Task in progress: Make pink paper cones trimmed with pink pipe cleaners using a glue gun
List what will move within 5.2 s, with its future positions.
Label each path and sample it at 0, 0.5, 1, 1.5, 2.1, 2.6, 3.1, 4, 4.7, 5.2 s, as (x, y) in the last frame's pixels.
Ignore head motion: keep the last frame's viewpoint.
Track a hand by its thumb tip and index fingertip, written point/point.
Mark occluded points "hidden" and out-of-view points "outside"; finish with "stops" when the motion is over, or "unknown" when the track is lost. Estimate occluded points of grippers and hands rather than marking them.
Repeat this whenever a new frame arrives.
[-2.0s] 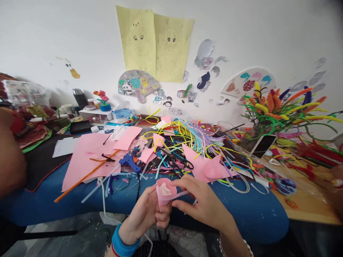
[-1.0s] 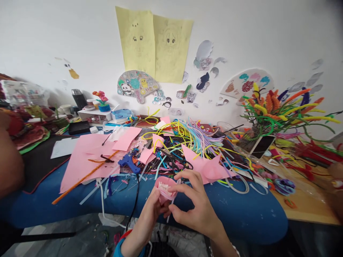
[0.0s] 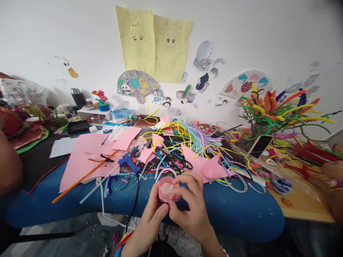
pink paper cone with white stuffing: (168, 191) (171, 192) (171, 193) (170, 199) (169, 208) (172, 199) (170, 206) (173, 197) (173, 198) (176, 203)
pale pink pipe cleaner: (167, 170) (163, 185) (158, 203) (170, 203) (186, 208) (189, 210) (189, 197) (183, 200) (183, 204) (178, 206)
left hand: (166, 200)/(166, 181) (159, 199)/(169, 197) (160, 200)/(170, 201) (164, 202)/(167, 207) (161, 204)/(163, 205) (171, 205)/(171, 206) (168, 204)/(167, 211) (175, 213)/(177, 202) (172, 206)/(174, 208) (172, 211)/(172, 213)
right hand: (174, 197)/(170, 200) (174, 198)/(170, 201) (175, 199)/(172, 202) (174, 202)/(170, 206) (182, 210)/(176, 207) (178, 204)/(175, 206) (189, 197)/(185, 192) (187, 197)/(185, 203) (185, 202)/(186, 206) (183, 202)/(178, 203)

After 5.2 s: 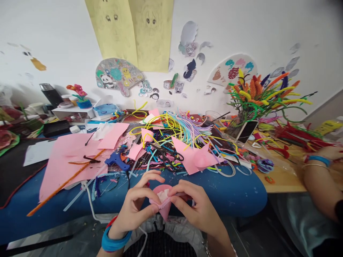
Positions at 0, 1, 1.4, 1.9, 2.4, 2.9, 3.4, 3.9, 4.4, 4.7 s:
pink paper cone with white stuffing: (163, 199) (167, 199) (170, 195) (170, 192) (172, 200) (171, 190) (170, 193) (170, 196) (167, 190) (166, 200)
pale pink pipe cleaner: (166, 202) (170, 202) (170, 197) (178, 198) (172, 201) (178, 196) (175, 201) (167, 201) (179, 201) (168, 206)
left hand: (159, 208)/(161, 209) (162, 204)/(163, 206) (168, 202)/(171, 197) (165, 195)/(166, 200) (166, 205)/(165, 208) (169, 197)/(171, 198) (166, 205)/(167, 207) (165, 201)/(169, 201) (164, 203)/(167, 204) (169, 220)/(167, 207)
right hand: (171, 197)/(166, 198) (176, 197)/(169, 196) (177, 195)/(171, 196) (176, 200)/(169, 193) (178, 198)/(172, 197) (175, 199)/(170, 197) (177, 201)/(172, 199) (175, 200)/(170, 203) (177, 202)/(172, 193) (176, 202)/(172, 201)

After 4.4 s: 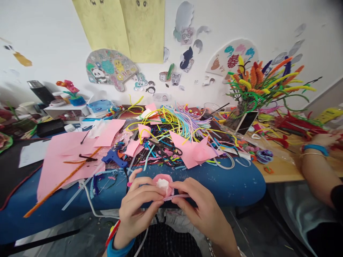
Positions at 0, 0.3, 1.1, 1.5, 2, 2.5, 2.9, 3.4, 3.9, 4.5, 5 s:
pink paper cone with white stuffing: (163, 186) (162, 197) (158, 192) (158, 187) (157, 185) (161, 185) (161, 188) (166, 201) (161, 209) (164, 202) (160, 200)
pale pink pipe cleaner: (176, 196) (165, 203) (172, 197) (168, 195) (167, 197) (169, 196) (171, 196) (175, 180) (166, 189) (172, 198) (171, 205)
left hand: (161, 199)/(164, 201) (166, 216)/(164, 203) (162, 199)/(158, 199) (159, 191)/(161, 191) (159, 191)/(162, 188) (156, 193)/(166, 186) (156, 197)/(160, 182) (153, 192)/(159, 192) (155, 194)/(158, 198) (160, 208)/(164, 206) (160, 209)/(165, 207)
right hand: (173, 198)/(168, 189) (173, 198)/(169, 198) (165, 200)/(163, 197) (167, 197)/(166, 198) (166, 195)/(163, 193) (167, 190)/(165, 187) (171, 191)/(170, 192) (173, 182)/(172, 187) (165, 190)/(162, 190) (172, 199)/(169, 199) (167, 207)/(168, 212)

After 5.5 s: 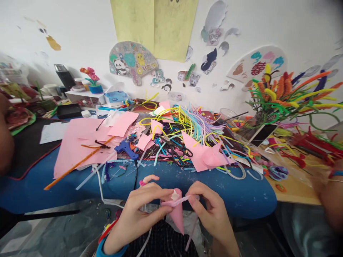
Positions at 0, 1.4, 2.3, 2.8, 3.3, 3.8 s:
pink paper cone with white stuffing: (175, 209) (173, 194) (174, 194) (172, 190) (165, 182) (155, 188)
pale pink pipe cleaner: (183, 199) (174, 217) (176, 216) (175, 207) (179, 194) (177, 193)
left hand: (170, 208)/(175, 194) (169, 201)/(172, 202) (166, 201)/(170, 201) (167, 200)/(173, 199) (161, 191)/(166, 192) (155, 200)/(157, 201)
right hand: (188, 196)/(187, 202) (180, 202)/(176, 205) (183, 202)/(179, 205) (181, 201)/(176, 202) (178, 201)/(175, 195) (166, 156)/(163, 159)

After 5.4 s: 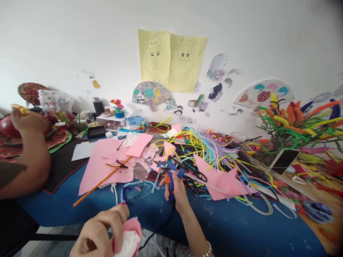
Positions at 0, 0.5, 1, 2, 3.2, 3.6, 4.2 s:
pink paper cone with white stuffing: (128, 239) (136, 245) (142, 229) (152, 207) (152, 209) (153, 210) (150, 219)
pale pink pipe cleaner: hidden hidden hidden (160, 227) (162, 232) (163, 235) (163, 253)
blue glue gun: (170, 170) (176, 200) (178, 217) (187, 218) (188, 221) (190, 220) (193, 223)
left hand: (112, 252)/outside outside unknown
right hand: (173, 171)/(163, 178) (174, 204)/(173, 206) (189, 229)/(181, 213) (192, 227)/(181, 226) (192, 231)/(185, 232) (194, 231)/(187, 233) (197, 234)/(185, 217)

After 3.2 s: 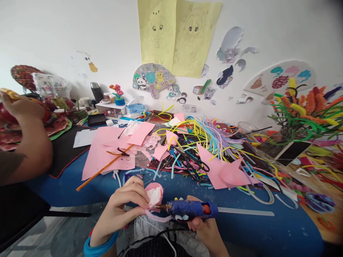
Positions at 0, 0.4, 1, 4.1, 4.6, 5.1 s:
pink paper cone with white stuffing: (154, 197) (154, 198) (152, 206) (81, 190) (136, 168) (143, 174)
pale pink pipe cleaner: (163, 219) (164, 222) (164, 239) (116, 191) (147, 165) (157, 183)
blue glue gun: (190, 209) (192, 209) (194, 210) (144, 157) (146, 161) (146, 161)
left hand: (147, 212)/(149, 212) (146, 214)/(148, 214) (140, 225)/(143, 223) (52, 204)/(56, 204) (130, 177)/(130, 175) (142, 186)/(145, 186)
right hand: (195, 219)/(186, 218) (196, 219)/(188, 219) (199, 221)/(187, 204) (151, 162)/(150, 152) (145, 160)/(143, 153) (162, 183)/(158, 183)

